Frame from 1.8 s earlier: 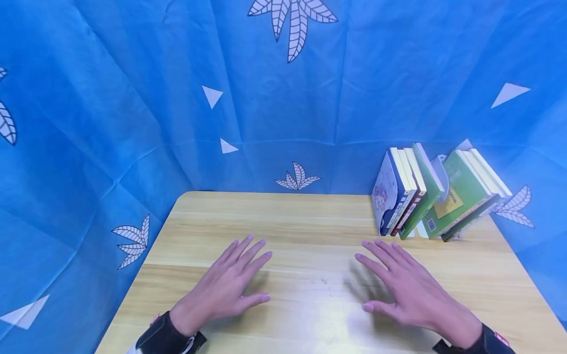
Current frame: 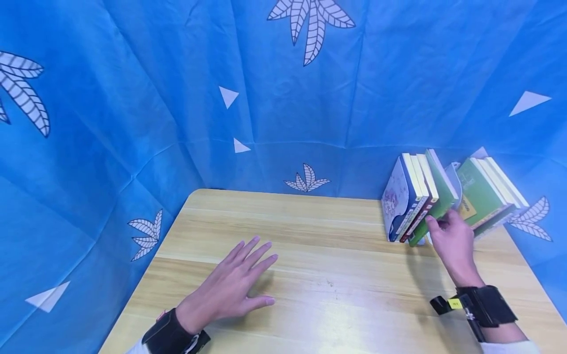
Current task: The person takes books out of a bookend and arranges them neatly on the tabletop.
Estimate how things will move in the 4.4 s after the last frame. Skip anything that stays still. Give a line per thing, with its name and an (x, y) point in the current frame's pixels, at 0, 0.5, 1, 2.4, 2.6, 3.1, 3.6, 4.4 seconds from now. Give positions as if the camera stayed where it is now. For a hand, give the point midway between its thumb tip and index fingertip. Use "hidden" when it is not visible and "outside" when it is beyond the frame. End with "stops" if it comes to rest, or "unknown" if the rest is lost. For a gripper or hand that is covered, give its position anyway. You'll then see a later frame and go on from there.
bright green paperback book: (437, 198) (441, 203) (454, 220) (423, 249) (405, 251) (366, 258) (351, 263) (339, 253)
left hand: (268, 278) (266, 277) (267, 276) (266, 259) (272, 258) (300, 259) (315, 266) (299, 256)
right hand: (428, 215) (436, 225) (466, 240) (453, 260) (440, 270) (397, 269) (379, 268) (368, 263)

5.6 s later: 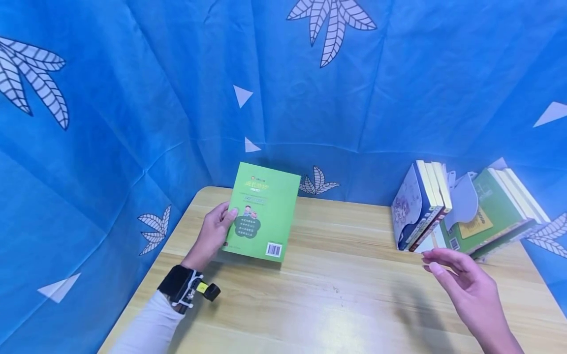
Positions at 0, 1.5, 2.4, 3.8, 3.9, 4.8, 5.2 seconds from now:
bright green paperback book: (261, 212) (231, 214) (228, 217) stops
left hand: (230, 206) (205, 208) (199, 215) stops
right hand: (426, 260) (443, 244) (443, 237) (427, 222) (427, 221) (433, 222) (433, 223)

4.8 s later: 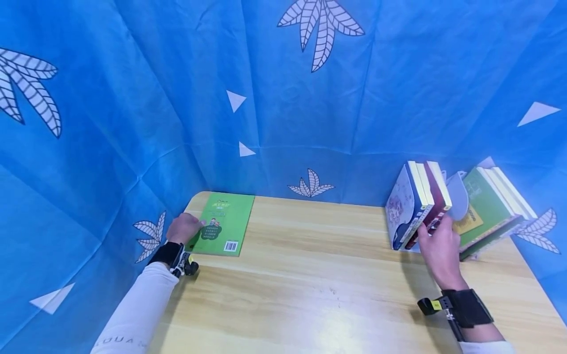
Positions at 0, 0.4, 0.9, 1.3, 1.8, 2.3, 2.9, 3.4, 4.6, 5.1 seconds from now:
red paperback book: (432, 205) (433, 205) (439, 211) (446, 214) (459, 217) (482, 211) (496, 218) (492, 217) (395, 226) (370, 238)
left hand: (193, 222) (193, 224) (193, 223) (202, 218) (224, 220) (235, 221) (243, 225) (247, 227) (272, 234) (290, 241)
right hand: (426, 221) (426, 222) (433, 231) (446, 238) (466, 236) (495, 235) (508, 236) (521, 237) (412, 242) (386, 251)

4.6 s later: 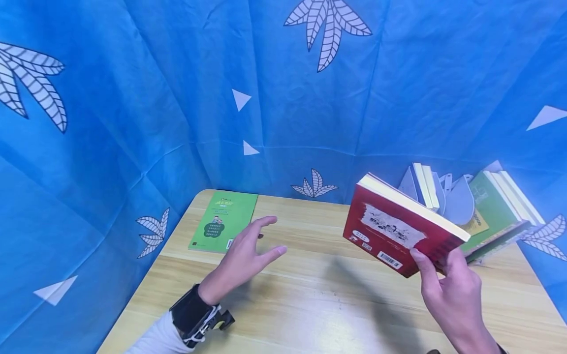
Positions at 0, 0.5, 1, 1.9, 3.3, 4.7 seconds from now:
red paperback book: (399, 228) (374, 240) (353, 252) (338, 262) (327, 247) (298, 231)
left hand: (275, 233) (292, 241) (305, 245) (306, 252) (297, 233) (276, 214)
right hand: (416, 246) (389, 253) (370, 267) (358, 274) (372, 261) (392, 250)

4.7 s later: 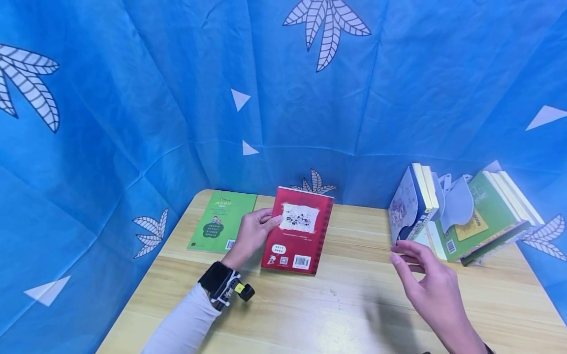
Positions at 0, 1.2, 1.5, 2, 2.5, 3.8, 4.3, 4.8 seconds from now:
red paperback book: (298, 231) (284, 228) (281, 228) (277, 231) (272, 230) (267, 229) stops
left hand: (275, 215) (263, 211) (261, 213) (257, 217) (253, 218) (246, 215) stops
right hand: (391, 251) (434, 226) (434, 225) (432, 225) (429, 219) (422, 219) stops

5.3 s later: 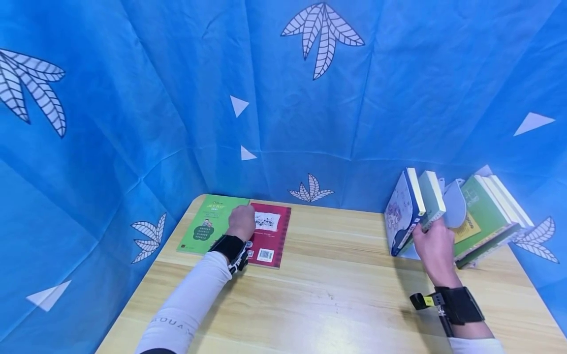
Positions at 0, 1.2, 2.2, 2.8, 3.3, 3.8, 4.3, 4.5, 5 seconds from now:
pale green paperback book: (430, 208) (449, 214) (474, 231) (434, 241) (397, 253) (376, 266) (358, 277) (356, 278) (355, 281)
left hand: (245, 218) (265, 227) (273, 230) (282, 229) (296, 236) (309, 248) (318, 262) (320, 269) (321, 275)
right hand: (418, 223) (451, 227) (488, 244) (445, 247) (408, 255) (388, 265) (370, 276) (367, 278) (365, 280)

